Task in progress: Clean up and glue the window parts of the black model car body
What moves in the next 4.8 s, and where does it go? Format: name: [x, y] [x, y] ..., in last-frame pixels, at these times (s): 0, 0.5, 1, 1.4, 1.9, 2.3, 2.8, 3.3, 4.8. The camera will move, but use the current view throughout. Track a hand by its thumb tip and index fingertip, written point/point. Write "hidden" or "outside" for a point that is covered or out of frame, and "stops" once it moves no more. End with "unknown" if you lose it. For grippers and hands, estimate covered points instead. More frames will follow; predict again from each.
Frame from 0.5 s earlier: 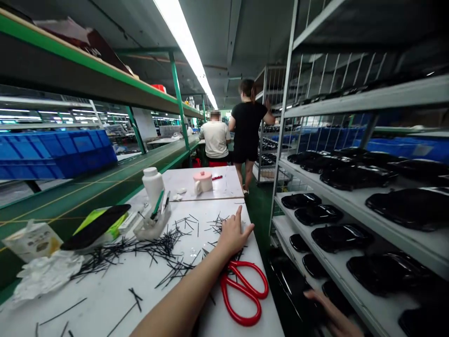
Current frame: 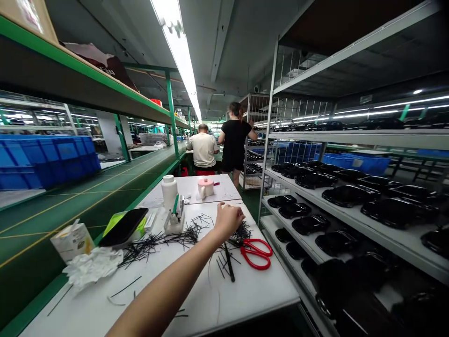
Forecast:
black model car body: [261, 269] [210, 274] [194, 293] [204, 278] [208, 280] [203, 286] [192, 294] stops
crumpled white tissue: [93, 265] [93, 265] [93, 265] [93, 265] [93, 265] [93, 265] [93, 265] [93, 265] [96, 305]
left hand: [246, 216]/[242, 213] [184, 299]/[188, 268] [170, 279]/[185, 255] [178, 296]/[166, 263] [180, 320]/[173, 273] [172, 269]/[171, 263] [176, 259]/[178, 256] [162, 262]/[164, 257] [97, 278]/[107, 266]

